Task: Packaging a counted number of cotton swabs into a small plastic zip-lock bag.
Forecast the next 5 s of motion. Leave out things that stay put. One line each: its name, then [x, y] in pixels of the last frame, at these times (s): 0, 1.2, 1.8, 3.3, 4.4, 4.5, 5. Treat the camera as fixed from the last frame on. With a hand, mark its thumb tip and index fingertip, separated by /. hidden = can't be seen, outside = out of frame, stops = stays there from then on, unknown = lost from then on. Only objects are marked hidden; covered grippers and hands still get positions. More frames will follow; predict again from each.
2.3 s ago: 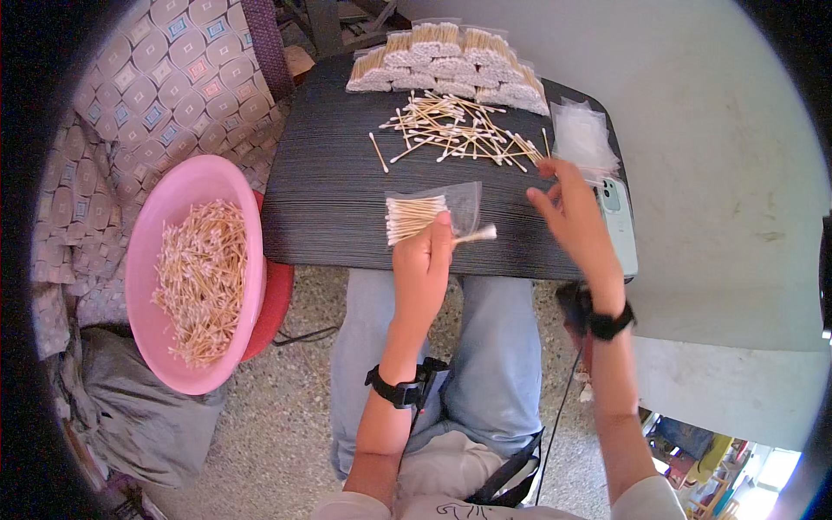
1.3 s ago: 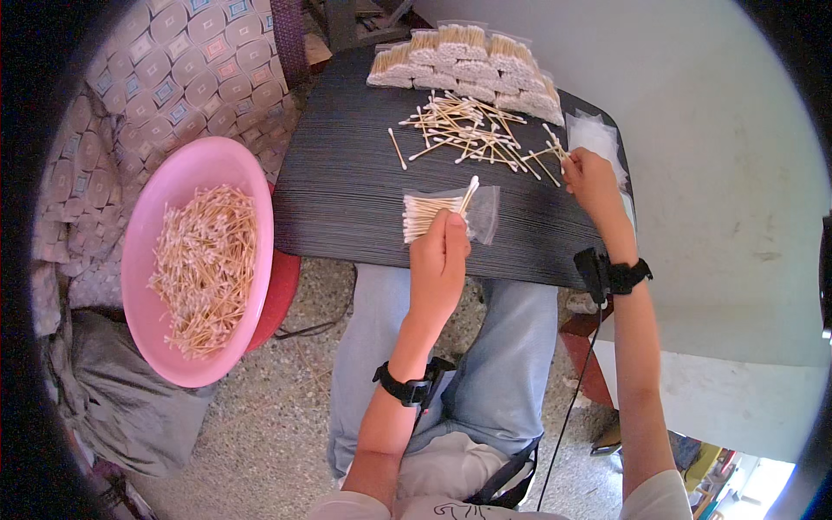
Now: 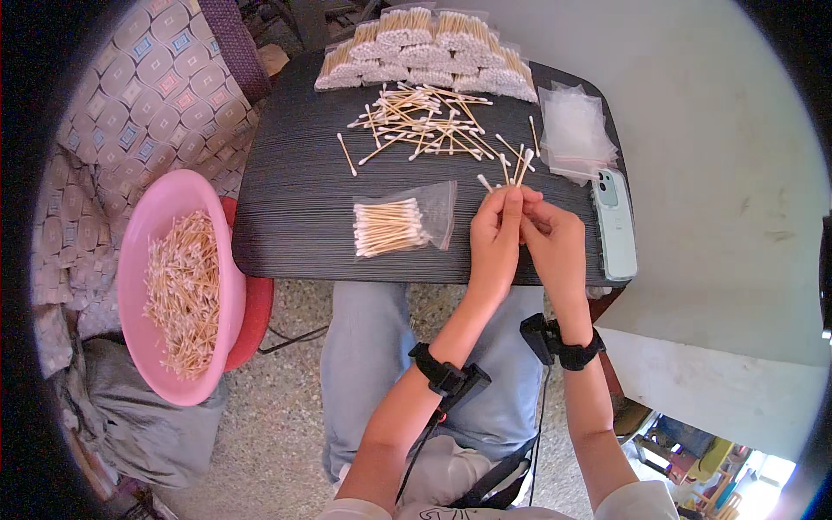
small bunch of cotton swabs: [512, 185] [536, 207] [529, 205] [524, 229] [540, 266] [544, 269] [511, 218]
left hand: [510, 191]/[531, 201] [534, 205]/[538, 187] [532, 207]/[540, 191] [511, 213]/[532, 233] [538, 273]/[519, 193] [539, 280]/[526, 199] [464, 228]/[445, 200]
right hand: [519, 212]/[515, 204] [561, 171]/[542, 152] [559, 190]/[552, 156] [536, 272]/[560, 228] [533, 268]/[532, 252] [536, 272]/[533, 256] [537, 221]/[537, 212]

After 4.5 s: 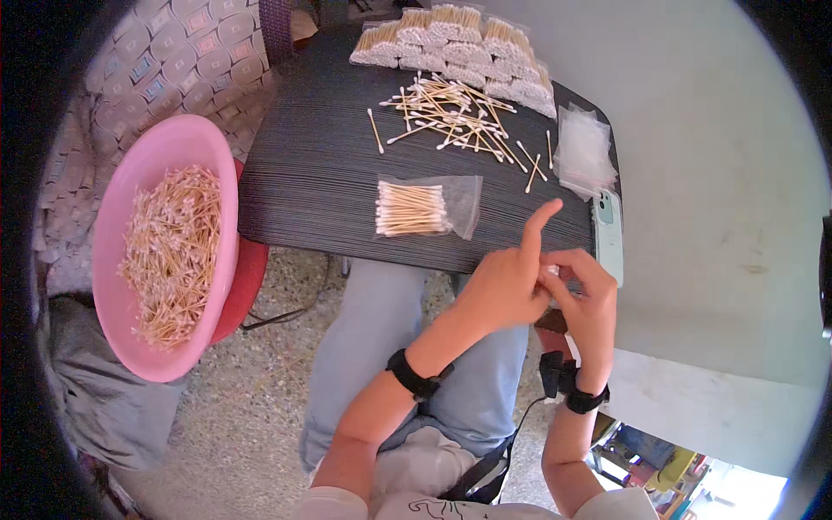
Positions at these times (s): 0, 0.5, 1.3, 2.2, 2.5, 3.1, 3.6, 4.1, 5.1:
clear zip-lock bag of cotton swabs: [425, 208] [428, 203] [410, 204] [407, 204] [408, 204] [405, 205] [401, 205] stops
small bunch of cotton swabs: [551, 270] [526, 220] [489, 211] [474, 211] [471, 196] [468, 206] hidden hidden hidden
left hand: [542, 280]/[544, 205] [485, 222]/[475, 192] [459, 201]/[454, 196] [447, 194]/[441, 191] [451, 196]/[444, 193] [452, 195]/[444, 191] [458, 197]/[446, 193] [458, 196]/[446, 188] [441, 207]/[448, 183]
right hand: [545, 273]/[545, 257] [550, 227]/[550, 218] [510, 210]/[508, 209] [496, 209]/[493, 208] [493, 194]/[489, 195] [475, 198]/[471, 201] [466, 191]/[462, 188] [471, 204]/[459, 186] [463, 209]/[469, 208]

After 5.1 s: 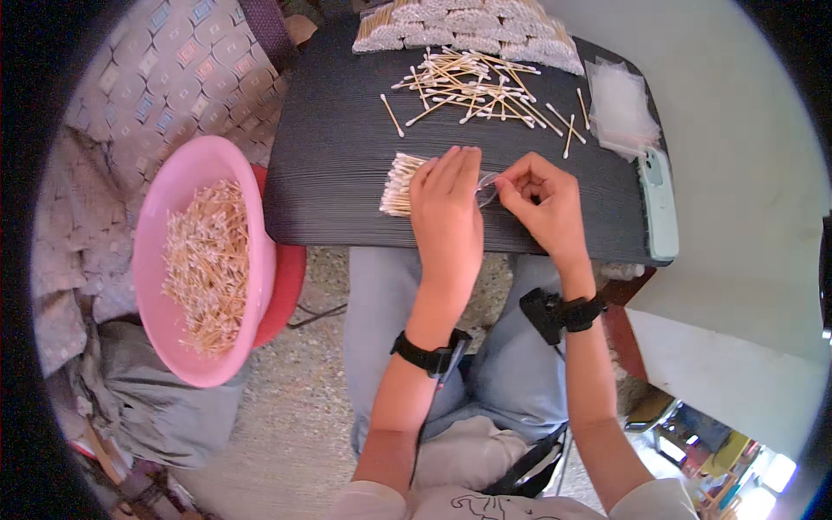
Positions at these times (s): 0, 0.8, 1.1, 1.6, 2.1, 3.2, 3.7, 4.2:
clear zip-lock bag of cotton swabs: [429, 185] [446, 185] [444, 184] [441, 181] [431, 175] [486, 163] [477, 159] [490, 170]
left hand: [476, 183]/[478, 158] [480, 191]/[484, 161] [476, 189]/[478, 168] [470, 187]/[481, 161] [463, 176]/[472, 148] [466, 181]/[454, 156] [472, 180]/[459, 153] [474, 188]/[468, 165]
right hand: [499, 184]/[506, 182] [501, 186]/[508, 184] [499, 187]/[509, 184] [499, 189]/[508, 188] [500, 188]/[509, 188] [502, 165]/[513, 126] [499, 175]/[504, 141] [495, 174]/[503, 143]

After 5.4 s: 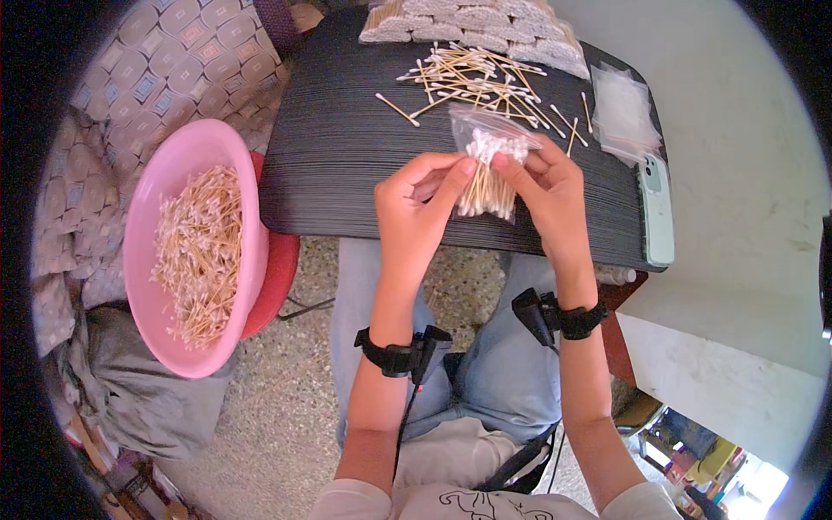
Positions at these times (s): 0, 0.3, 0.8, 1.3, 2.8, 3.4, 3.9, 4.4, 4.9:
clear zip-lock bag of cotton swabs: [493, 165] [497, 162] [506, 190] [497, 191] [507, 200] [512, 210] [505, 185] [488, 179] [513, 166]
left hand: [468, 166]/[463, 160] [467, 161]/[457, 159] [486, 178]/[482, 178] [472, 160]/[475, 167] [479, 160]/[495, 184] [485, 167]/[484, 166] [476, 162]/[474, 154] [438, 150]/[455, 136] [507, 178]/[491, 160]
right hand: [495, 164]/[495, 135] [483, 164]/[485, 136] [512, 157]/[521, 167] [514, 164]/[501, 173] [534, 182]/[505, 178] [522, 185]/[516, 187] [550, 163]/[555, 148] [503, 183]/[481, 164] [528, 159]/[519, 145]

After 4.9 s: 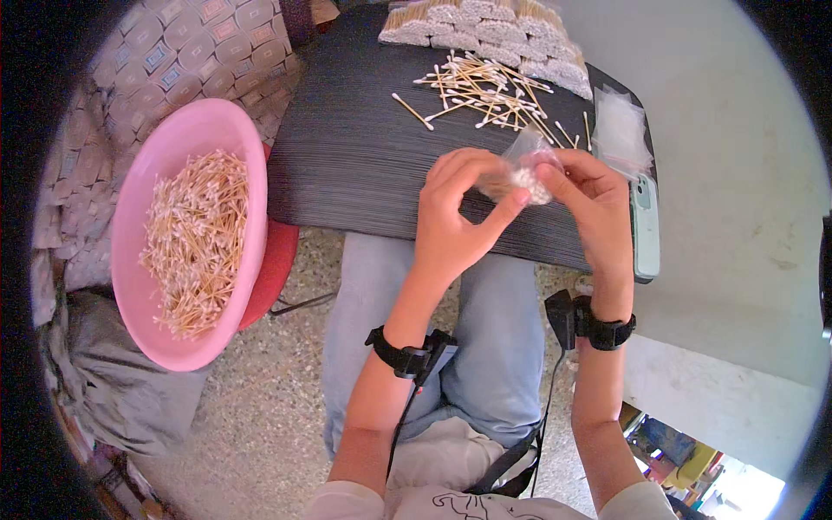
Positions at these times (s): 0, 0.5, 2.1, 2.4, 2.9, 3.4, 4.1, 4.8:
clear zip-lock bag of cotton swabs: [523, 175] [528, 184] [515, 210] [514, 209] [514, 206] stops
small bunch of cotton swabs: [567, 138] [567, 138] [562, 144] [556, 144] [580, 155] [573, 164] [544, 169] [421, 127]
left hand: [517, 187]/[502, 168] [533, 183]/[524, 180] [520, 183]/[508, 178] [519, 182]/[506, 182] [517, 178]/[505, 159] [548, 208]/[563, 163] [524, 169]/[523, 161] [421, 132]/[441, 146]
right hand: [538, 170]/[530, 156] [539, 174]/[527, 167] [552, 152]/[570, 144] [554, 147]/[562, 145] [577, 164]/[570, 159] [564, 179]/[557, 163] [536, 190]/[531, 180] [533, 141]/[573, 114]

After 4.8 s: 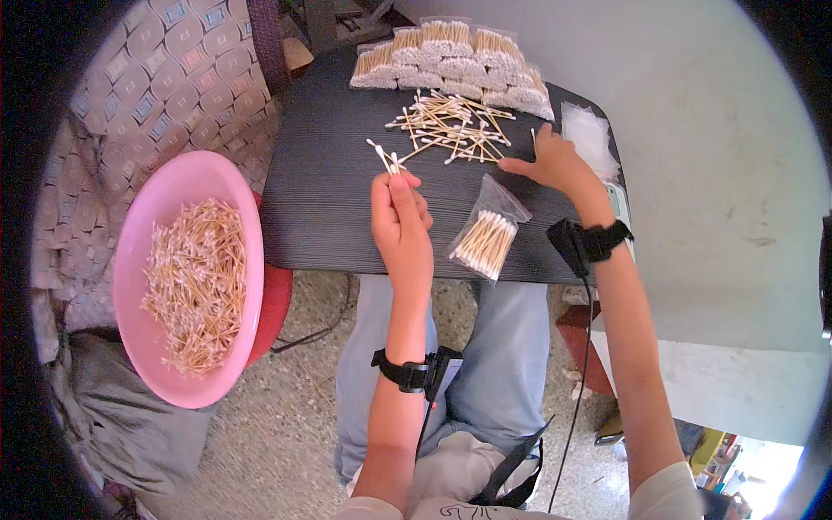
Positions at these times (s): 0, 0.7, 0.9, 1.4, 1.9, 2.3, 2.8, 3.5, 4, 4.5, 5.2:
small bunch of cotton swabs: [394, 173] [407, 168] [407, 169] [416, 169] [416, 169] [462, 180] [540, 218] [552, 206] hidden hidden [409, 186]
left hand: [395, 175]/[415, 185] [409, 178]/[425, 187] [410, 178]/[427, 186] [416, 177]/[431, 189] [417, 177]/[430, 187] [474, 186]/[474, 191] [548, 225]/[531, 224] [536, 236]/[534, 203] [553, 261]/[553, 248] [541, 243]/[545, 243] [436, 182]/[435, 199]
right hand: [502, 166]/[539, 135] [472, 152]/[483, 115] [474, 152]/[495, 124] [487, 137]/[485, 124] [521, 113]/[522, 123] [564, 129]/[544, 146] [588, 178]/[559, 191] [552, 199]/[527, 186] [552, 202]/[522, 187] [523, 223]/[500, 208] [456, 152]/[457, 94]

